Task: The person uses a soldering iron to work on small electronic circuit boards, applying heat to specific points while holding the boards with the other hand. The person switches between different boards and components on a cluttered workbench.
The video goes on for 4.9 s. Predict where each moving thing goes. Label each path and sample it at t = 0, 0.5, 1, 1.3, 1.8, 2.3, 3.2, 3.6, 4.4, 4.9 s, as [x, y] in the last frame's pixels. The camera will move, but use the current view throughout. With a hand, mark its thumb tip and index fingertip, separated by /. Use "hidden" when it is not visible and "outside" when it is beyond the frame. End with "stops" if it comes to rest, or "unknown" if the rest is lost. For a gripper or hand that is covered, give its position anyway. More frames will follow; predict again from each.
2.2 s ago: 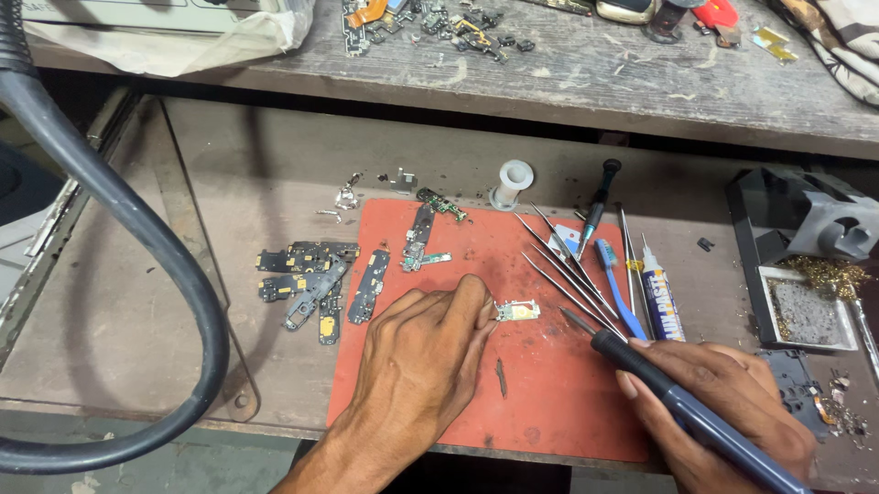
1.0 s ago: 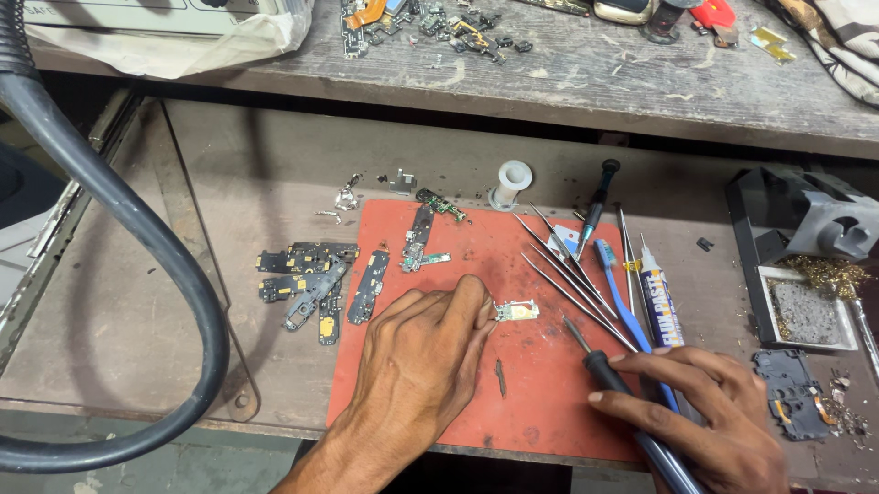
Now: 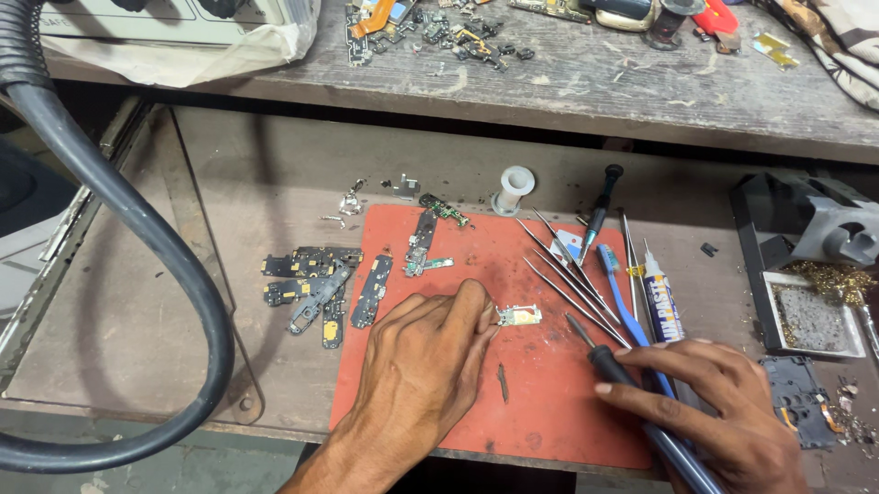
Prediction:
blue-handled soldering iron: [655, 428] [703, 442] [805, 394] [795, 398] [798, 395] [794, 384] [670, 391] [640, 405] [624, 408] [623, 409]
left hand: [484, 327]/[474, 319] [486, 327]/[474, 319] [486, 326]/[472, 316] [489, 322]/[472, 316] [490, 322]/[474, 319] [491, 328]/[480, 318] [488, 334]/[500, 314] [488, 333]/[493, 314] stops
right hand: [637, 422]/[613, 386] [674, 433]/[656, 399] [777, 391]/[757, 359] [755, 393]/[742, 353] [769, 386]/[741, 351] [824, 362]/[745, 411] [626, 360]/[635, 344] [596, 384]/[609, 358] [583, 390]/[600, 361] [584, 391]/[600, 362]

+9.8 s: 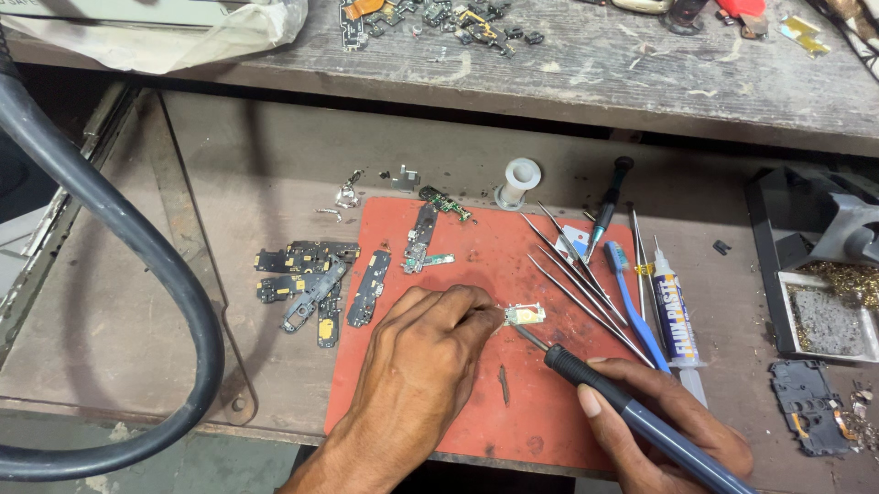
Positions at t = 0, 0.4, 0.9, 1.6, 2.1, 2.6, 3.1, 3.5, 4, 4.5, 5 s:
blue-handled soldering iron: [633, 412] [632, 414] [632, 414] [634, 416] [635, 416] [633, 414] [633, 416] [635, 412] [638, 411] [657, 400] [670, 406]
right hand: [591, 393]/[608, 366] [588, 392]/[604, 365] [590, 393]/[604, 366] [590, 396]/[605, 368] [594, 396]/[609, 367] [592, 395]/[607, 366] [592, 398]/[607, 366] [592, 394]/[605, 366] [589, 390]/[601, 360] [606, 376]/[607, 354] [582, 364]/[603, 346]

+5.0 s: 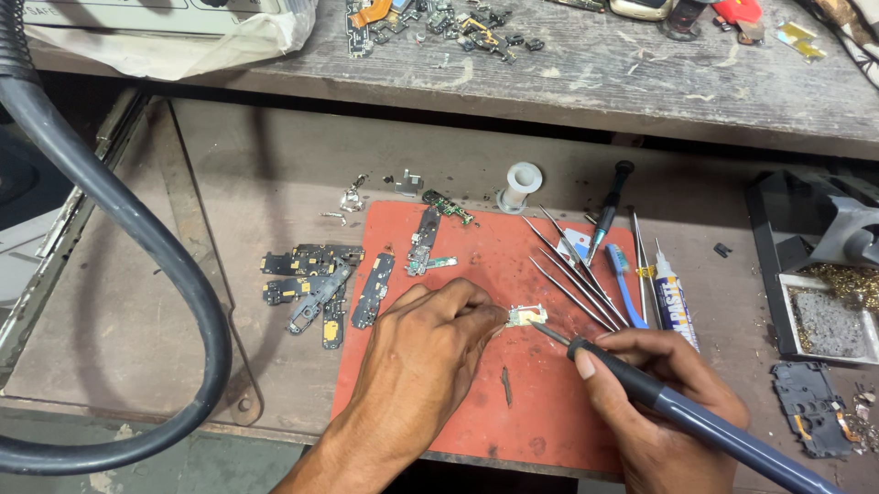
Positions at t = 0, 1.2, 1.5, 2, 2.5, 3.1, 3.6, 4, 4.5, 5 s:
blue-handled soldering iron: [668, 402] [644, 398] stops
left hand: [490, 332]/[500, 316] [479, 334]/[502, 310] [477, 337]/[501, 309] [478, 338]/[502, 311] [478, 338]/[502, 311] [471, 349]/[504, 310] [472, 347]/[502, 310] [472, 350]/[501, 310] [473, 343]/[501, 307] [475, 341]/[501, 308]
right hand: [581, 362]/[602, 344] [568, 363]/[584, 343] stops

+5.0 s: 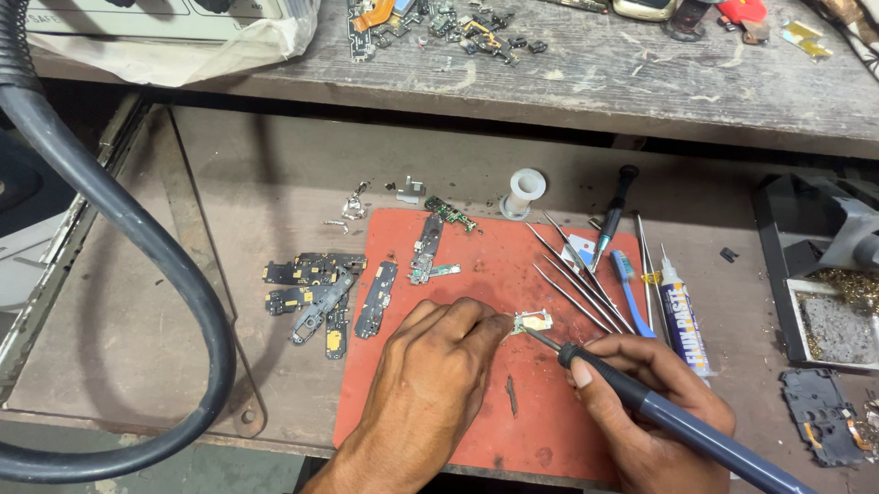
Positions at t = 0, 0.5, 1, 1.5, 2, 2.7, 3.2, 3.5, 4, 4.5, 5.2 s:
blue-handled soldering iron: [655, 408] [658, 411] [660, 411] [658, 409] [655, 408] [654, 406] [653, 408] [651, 408] [654, 407] [657, 407] [677, 415]
small green and gold circuit board: [529, 321] [530, 326] [526, 329] [515, 327] [515, 327] [515, 327] [515, 327] [515, 327] [516, 326] [513, 329] [511, 310]
left hand: [480, 352]/[506, 319] [487, 350]/[508, 322] [494, 342]/[500, 322] [470, 321]/[473, 306] [469, 322]/[469, 304] [469, 316]/[479, 280] [453, 319]/[475, 278] [465, 315]/[465, 279] [475, 330]/[485, 300] [504, 350]/[494, 323] [481, 322]/[480, 282]
right hand: [581, 374]/[594, 351] [584, 372]/[593, 349] [585, 372]/[594, 352] [582, 371]/[593, 351] [581, 372]/[593, 352] [582, 371]/[596, 348] [581, 371]/[595, 348] [582, 371]/[596, 348] [584, 369]/[597, 346] [587, 368]/[602, 346] [603, 374]/[614, 350]

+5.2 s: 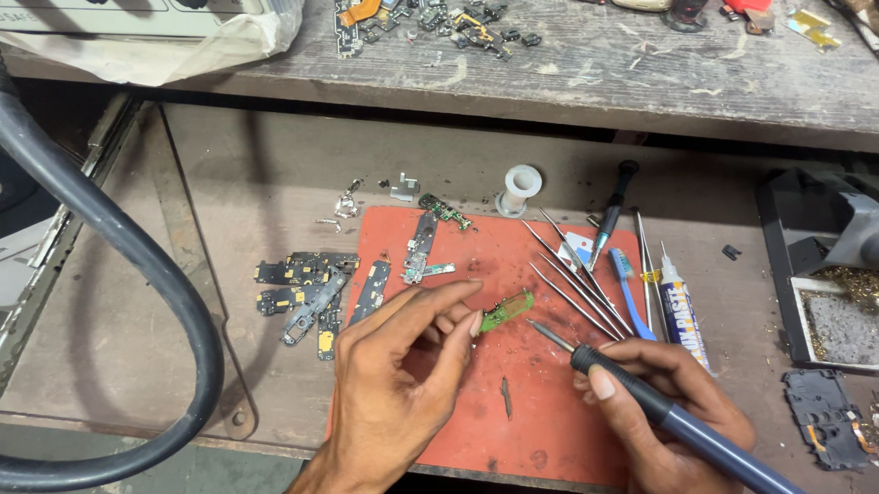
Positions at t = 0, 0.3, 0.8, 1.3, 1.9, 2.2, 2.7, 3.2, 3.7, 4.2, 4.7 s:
blue-handled soldering iron: [674, 419] [679, 422] [718, 429] [705, 431] [696, 434] [700, 441] [703, 448] [710, 454] [709, 448] [730, 447] [715, 438]
small green and gold circuit board: [504, 312] [510, 309] [511, 302] [508, 301] [508, 306] [508, 303] [513, 310] [514, 312] [519, 326] [506, 318] [503, 317]
left hand: [472, 324]/[472, 283] [477, 327]/[481, 279] [481, 324]/[494, 293] [488, 330]/[491, 291] [488, 336]/[491, 297] [487, 337]/[488, 296] [492, 340]/[497, 310] [495, 344]/[496, 313] [501, 356]/[496, 324] [500, 356]/[492, 303] [498, 353]/[499, 301]
right hand: [599, 376]/[611, 352] [604, 376]/[611, 343] [632, 367]/[633, 334] [614, 362]/[623, 330] [599, 363]/[610, 334] [604, 364]/[614, 337] [603, 369]/[613, 348] [609, 375]/[616, 350] [615, 377]/[616, 350] [625, 372]/[626, 340] [619, 370]/[614, 344]

